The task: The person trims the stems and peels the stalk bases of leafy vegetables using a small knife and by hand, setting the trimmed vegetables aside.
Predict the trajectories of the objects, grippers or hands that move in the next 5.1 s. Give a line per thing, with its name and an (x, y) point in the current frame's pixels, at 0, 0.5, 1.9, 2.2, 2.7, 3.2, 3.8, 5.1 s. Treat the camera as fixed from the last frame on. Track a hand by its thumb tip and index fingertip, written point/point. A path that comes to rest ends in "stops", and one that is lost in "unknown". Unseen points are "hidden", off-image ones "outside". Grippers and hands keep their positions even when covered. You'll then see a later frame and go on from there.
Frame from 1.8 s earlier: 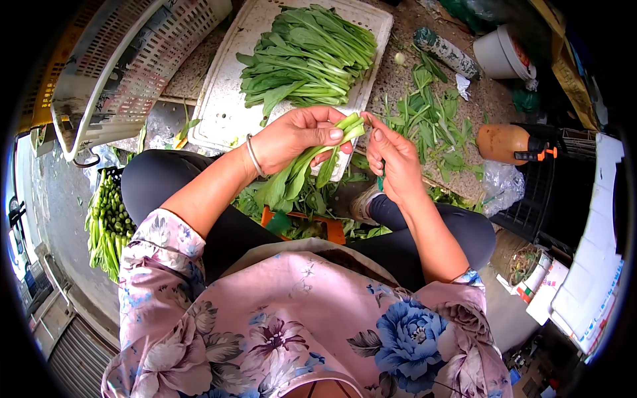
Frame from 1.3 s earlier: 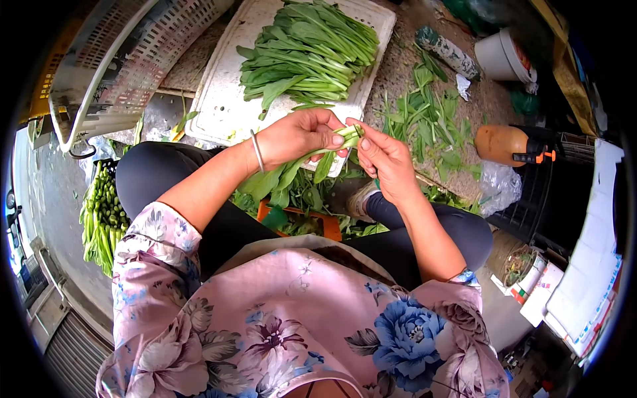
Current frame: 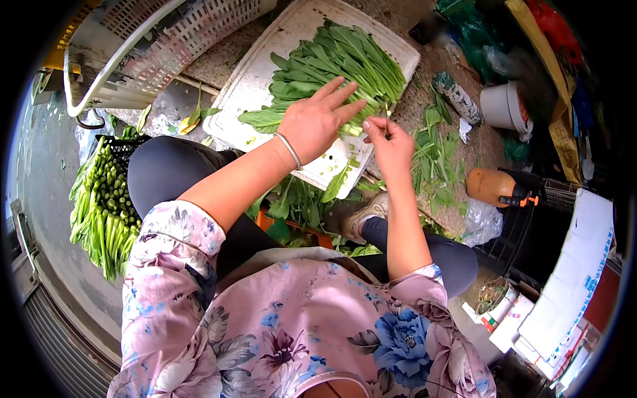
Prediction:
small green-handled knife: (386, 121) (375, 177) (391, 136) (381, 171) (367, 186) (385, 187) (384, 108) (380, 86)
bunch of leafy greens: (304, 119) (314, 152) (311, 129) (322, 153) (318, 160) (313, 155) (298, 134) (304, 129)
left hand: (335, 118)/(361, 100) (358, 141)/(354, 140) (334, 128)/(360, 109) (351, 144)/(353, 134) (347, 158)/(344, 147) (349, 122)/(345, 126) (325, 111)/(315, 110) (339, 122)/(329, 112)
right hand: (367, 121)/(367, 118) (378, 147)/(366, 132) (370, 130)/(370, 127) (388, 141)/(373, 135) (368, 160)/(357, 153) (388, 156)/(382, 158) (367, 110)/(376, 104) (374, 90)/(385, 84)

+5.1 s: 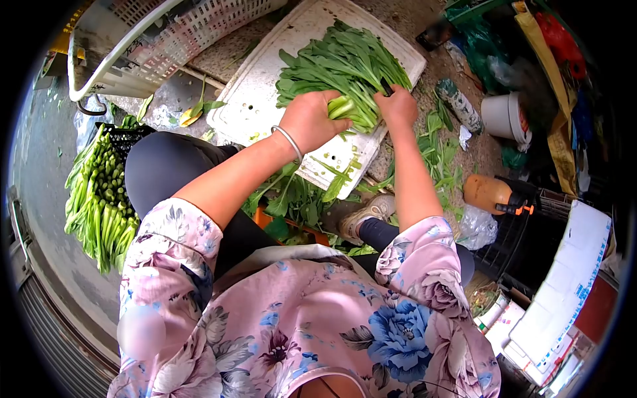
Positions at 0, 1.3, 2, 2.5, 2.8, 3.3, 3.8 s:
small green-handled knife: (387, 90) (419, 144) (406, 198) (386, 187) (399, 119) (372, 115) (400, 173)
bunch of leafy greens: (314, 127) (339, 125) (345, 178) (335, 182) (325, 162) (306, 115) (342, 150)
left hand: (350, 123)/(339, 113) (369, 133)/(387, 110) (390, 172)/(389, 163) (377, 183)/(381, 175) (370, 156)/(373, 139) (338, 111)/(331, 96) (374, 154)/(368, 130)
right hand: (381, 93)/(392, 88) (392, 134)/(398, 118) (415, 170)/(407, 146) (385, 172)/(380, 160) (389, 118)/(389, 121) (374, 75)/(374, 83) (403, 150)/(394, 148)

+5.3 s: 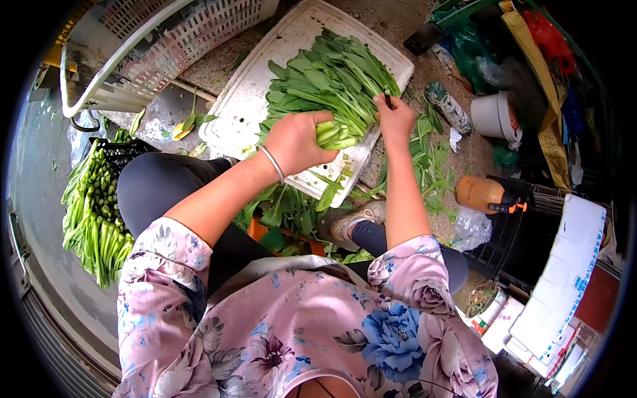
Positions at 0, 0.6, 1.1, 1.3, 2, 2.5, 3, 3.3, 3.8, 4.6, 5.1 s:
small green-handled knife: (388, 101) (385, 185) (381, 202) (382, 195) (373, 177) (376, 178) (402, 98) (405, 106) (410, 153) (381, 188) (388, 175)
bunch of leafy greens: (311, 147) (318, 170) (324, 181) (323, 184) (316, 176) (307, 188) (307, 164) (312, 155) (330, 162) (327, 182) (318, 178)
left hand: (337, 153)/(328, 135) (355, 166)/(353, 150) (361, 184)/(365, 165) (359, 186)/(361, 169) (346, 177)/(342, 153) (344, 192)/(346, 168) (346, 165)/(343, 143) (335, 160)/(329, 134) (352, 159)/(363, 142) (354, 194)/(358, 171) (347, 186)/(347, 156)
right hand: (376, 100)/(381, 98) (392, 160)/(374, 148) (382, 179)/(376, 163) (371, 185)/(372, 169) (360, 178)/(365, 178) (357, 174)/(355, 168) (394, 101)/(397, 96) (392, 100)/(396, 93) (381, 144)/(387, 135) (385, 171)/(375, 154) (370, 168)/(369, 159)

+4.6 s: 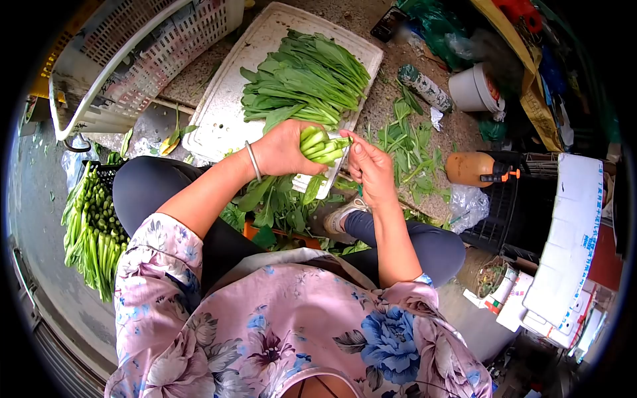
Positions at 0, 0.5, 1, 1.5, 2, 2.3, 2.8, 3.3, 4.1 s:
small green-handled knife: (353, 164) (361, 152) (354, 140) (376, 126) (359, 168) (354, 163) (352, 161) (360, 145) (419, 160)
bunch of leafy greens: (297, 164) (290, 164) (283, 165) (296, 146) (302, 158) (301, 161) (299, 170) (293, 159) (260, 140)
left hand: (324, 172)/(326, 150) (318, 167)/(316, 139) (313, 157)/(314, 141) (313, 143)/(319, 124) (319, 159)/(325, 139) (315, 164)/(324, 143) (317, 173)/(326, 154) (317, 155)/(321, 133) (286, 135)/(283, 122)
right hand: (353, 146)/(342, 133) (341, 148)/(340, 141) (359, 107)/(358, 112) (352, 118)/(356, 114) (355, 140)/(346, 122) (352, 146)/(341, 131) (351, 151)/(341, 139) (342, 135)/(340, 134) (444, 137)/(437, 137)

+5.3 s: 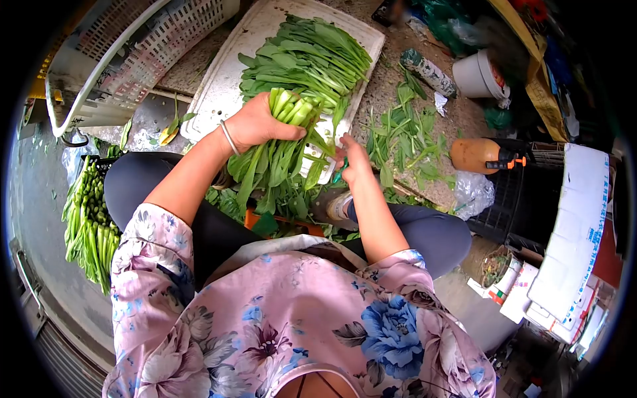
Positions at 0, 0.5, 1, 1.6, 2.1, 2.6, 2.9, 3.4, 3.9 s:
small green-handled knife: (340, 171) (352, 171) (395, 147) (366, 119) (353, 145) (352, 152) (373, 149) (361, 131) (349, 134)
bunch of leafy greens: (276, 137) (277, 133) (268, 125) (290, 153) (284, 144) (285, 150) (284, 152) (287, 157) (279, 160)
single leafy vegetable stalk: (318, 141) (322, 137) (331, 150) hidden hidden hidden hidden hidden hidden
left hand: (303, 135)/(308, 118) (300, 126)/(308, 106) (296, 115)/(302, 91) (318, 148)/(318, 128) (311, 136)/(319, 114) (311, 143)/(320, 118) (311, 147)/(318, 125) (317, 155)/(327, 126) (303, 159)/(312, 138)
right hand: (345, 134)/(339, 139) (344, 148)/(339, 142) (371, 137)/(370, 134) (336, 108)/(335, 114) (360, 114)/(338, 103) (346, 124)/(332, 113) (369, 138)/(374, 125) (339, 121)/(333, 109) (328, 128)/(317, 124)

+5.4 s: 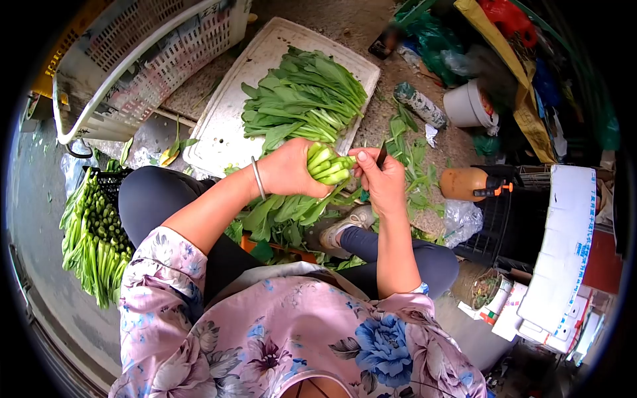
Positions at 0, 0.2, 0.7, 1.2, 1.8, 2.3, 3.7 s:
small green-handled knife: (380, 159) (364, 184) (358, 193) (362, 114) (377, 155) (358, 175) (338, 141)
bunch of leafy greens: (304, 186) (303, 183) (295, 187) (286, 174) (292, 169) (288, 175) (287, 190)
left hand: (325, 194)/(335, 170) (330, 187)/(333, 169) (319, 190)/(335, 163) (308, 165)/(312, 135) (316, 168)/(325, 134) (317, 171)/(325, 143) (312, 183)/(317, 119)
right hand: (360, 154)/(352, 151) (369, 157)/(347, 150) (361, 154)/(354, 154) (350, 114)/(353, 112) (349, 152)/(350, 140) (349, 149)/(340, 137) (297, 150)/(315, 133)

